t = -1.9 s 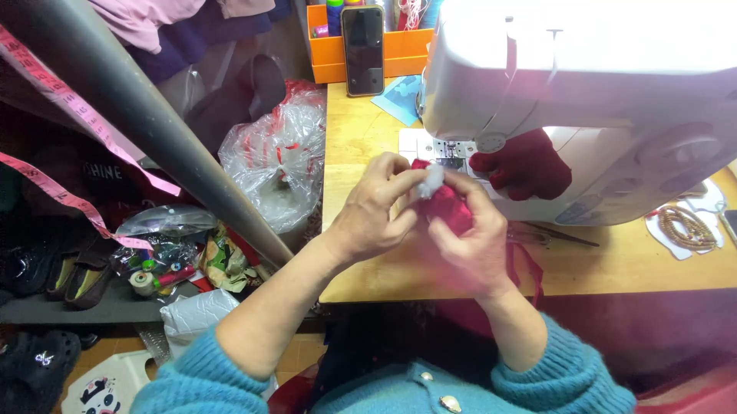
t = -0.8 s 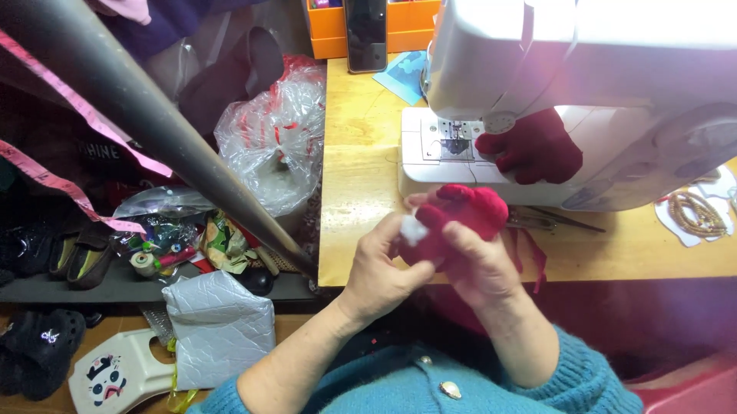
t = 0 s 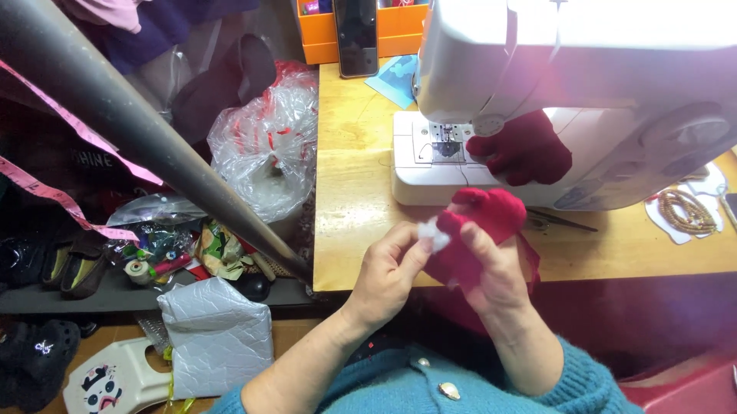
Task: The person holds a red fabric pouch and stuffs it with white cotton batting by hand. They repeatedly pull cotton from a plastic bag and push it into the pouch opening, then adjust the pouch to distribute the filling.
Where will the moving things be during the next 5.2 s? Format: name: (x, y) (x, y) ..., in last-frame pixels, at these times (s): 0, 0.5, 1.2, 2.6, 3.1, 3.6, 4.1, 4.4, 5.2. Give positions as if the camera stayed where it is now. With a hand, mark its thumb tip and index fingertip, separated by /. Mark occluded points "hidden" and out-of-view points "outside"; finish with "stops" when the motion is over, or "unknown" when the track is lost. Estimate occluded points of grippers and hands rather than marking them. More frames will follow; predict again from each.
red fabric pouch: (472, 233) (467, 234) (476, 213) (472, 223) (472, 219) (459, 223) (459, 224) (461, 228) (468, 221)
small white cotton tuft: (433, 235) (434, 256) (438, 223) (446, 247) (442, 231) hidden hidden hidden hidden
left hand: (434, 239)/(443, 242) (441, 274)/(435, 235) (455, 263)/(444, 232) (462, 267)/(459, 266) (452, 253)/(447, 234) (463, 271)/(447, 254) (457, 287)/(455, 262) (452, 276)/(453, 259) (431, 242)/(443, 236)
right hand: (461, 221)/(466, 206) (443, 218)/(448, 208) (450, 191)/(466, 187) (444, 202)/(465, 199) (453, 184)/(467, 189) (431, 196)/(450, 195) (429, 199)/(446, 198) (421, 206)/(442, 203) (481, 220)/(465, 166)

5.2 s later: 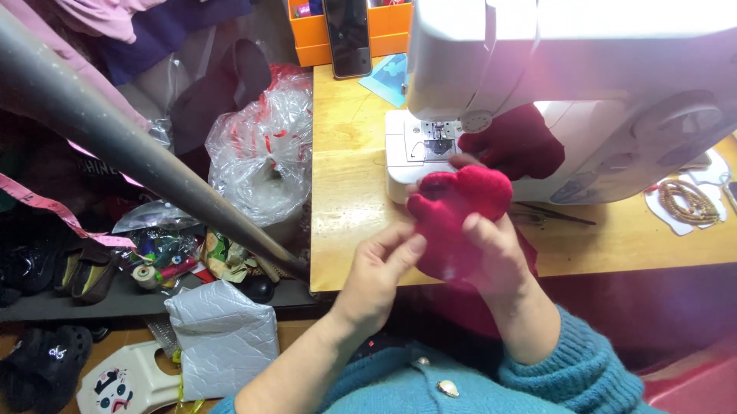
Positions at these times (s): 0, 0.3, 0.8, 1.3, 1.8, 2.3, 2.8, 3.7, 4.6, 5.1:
red fabric pouch: (457, 219) (445, 226) (435, 210) (453, 225) (441, 232) (475, 227) (453, 232) (464, 257) (469, 236) (475, 231)
left hand: (421, 241)/(434, 234) (440, 260)/(432, 259) (433, 238)/(433, 221) (436, 252)/(434, 258) (439, 267)/(439, 246) (441, 273)/(437, 257) (411, 231)/(427, 222) (432, 246)/(408, 260) (457, 275)/(431, 268) (477, 292)/(482, 271)
right hand: (468, 218)/(453, 164) (479, 187)/(469, 153) (419, 282)/(454, 167) (471, 201)/(476, 147) (415, 229)/(426, 182) (472, 206)/(481, 175) (430, 236)/(457, 195) (481, 297)/(454, 266) (461, 202)/(466, 196) (460, 193)/(470, 187)

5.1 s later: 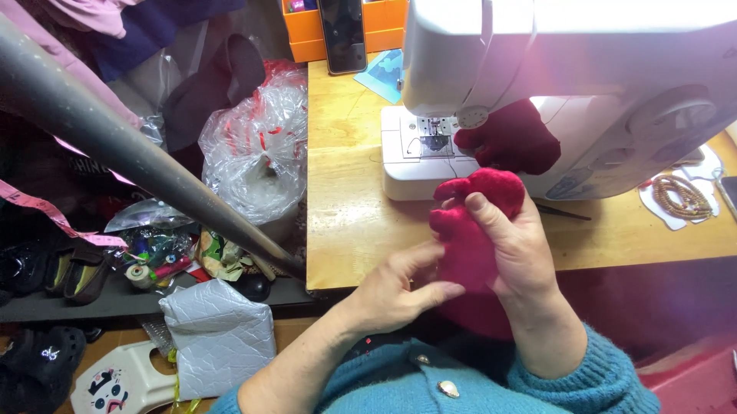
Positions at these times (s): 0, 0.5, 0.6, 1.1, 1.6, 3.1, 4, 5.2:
red fabric pouch: (472, 227) (457, 222) (458, 220) (455, 215) (455, 212) (439, 237) (423, 251) (429, 230)
left hand: (474, 288)/(479, 267) (443, 262)/(416, 258) (447, 259)/(431, 254) (465, 265)/(437, 271) (465, 253)/(439, 257) (435, 286)/(425, 277) (437, 305)/(441, 273) (371, 243)/(380, 247)
right hand: (456, 189)/(467, 182) (449, 180)/(454, 179) (447, 180)/(453, 178) (440, 171)/(447, 174) (475, 164)/(452, 190) (442, 185)/(443, 198) (421, 204)/(423, 202) (435, 209)/(423, 177)

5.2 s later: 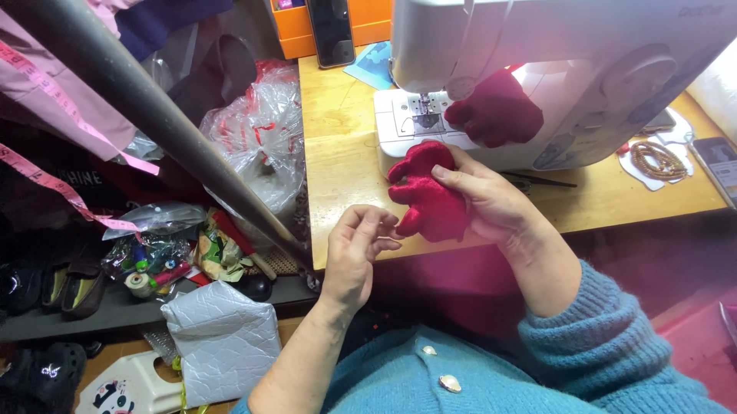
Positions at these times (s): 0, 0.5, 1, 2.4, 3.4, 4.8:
red fabric pouch: (430, 193) (419, 195) (409, 195) (406, 192) (376, 192) (386, 207)
left hand: (376, 211)/(385, 215) (418, 231)/(411, 220) (388, 219)/(391, 216) (380, 212)/(392, 223) (382, 227)/(387, 230) (265, 192)/(258, 161)
right hand: (434, 172)/(420, 146) (419, 179)/(411, 139) (428, 197)/(422, 134) (421, 188)/(426, 171) (381, 231)/(379, 229) (407, 216)/(408, 221)

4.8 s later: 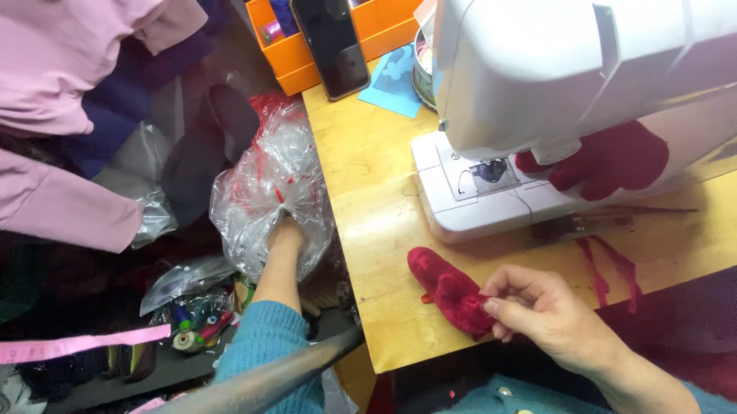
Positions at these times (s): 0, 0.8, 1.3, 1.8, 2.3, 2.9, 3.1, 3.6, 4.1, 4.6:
large white cotton clump: hidden hidden hidden hidden (266, 250) (291, 234) hidden hidden hidden hidden
left hand: (294, 245)/(279, 209) (303, 247)/(293, 239) (299, 208)/(299, 203) (291, 232)/(293, 226) (272, 245)/(258, 233) (294, 232)/(276, 225) (303, 229)/(290, 214) (305, 236)/(297, 230) (289, 229)/(284, 205) (305, 220)/(299, 221)
right hand: (484, 305)/(486, 311) (481, 297)/(488, 303) (480, 290)/(485, 295) (482, 284)/(490, 292) (496, 295)/(489, 298) (490, 296)/(486, 297) (482, 302)/(477, 303) (479, 287)/(482, 298) (476, 304)/(484, 313) (466, 286)/(476, 293)

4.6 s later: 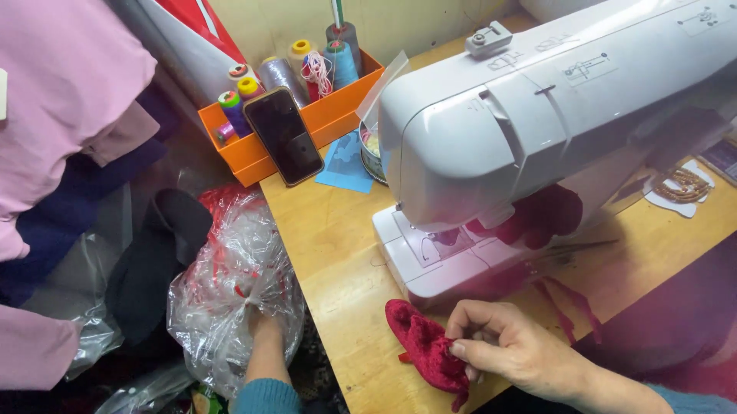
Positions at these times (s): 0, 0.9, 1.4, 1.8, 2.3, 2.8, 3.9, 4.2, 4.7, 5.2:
red fabric pouch: (428, 348) (443, 365) (430, 367) (409, 346) (422, 351) (455, 375) (506, 346) (501, 341) (502, 328) (505, 334)
large white cotton clump: hidden (264, 341) (249, 332) (258, 330) (140, 361) hidden outside outside (494, 406) (468, 390)
left hand: (272, 304)/(266, 306) (257, 364)/(244, 339) (264, 349)/(261, 330) (282, 328)/(269, 311) outside unknown
right hand: (448, 348)/(458, 353) (474, 362)/(471, 366) (461, 351)/(454, 356) (449, 330)/(445, 330) (461, 338)/(456, 337) (482, 358)/(476, 360) (507, 386)/(503, 388) (515, 381)/(504, 385) (503, 367)/(497, 373) (506, 361)/(495, 362)

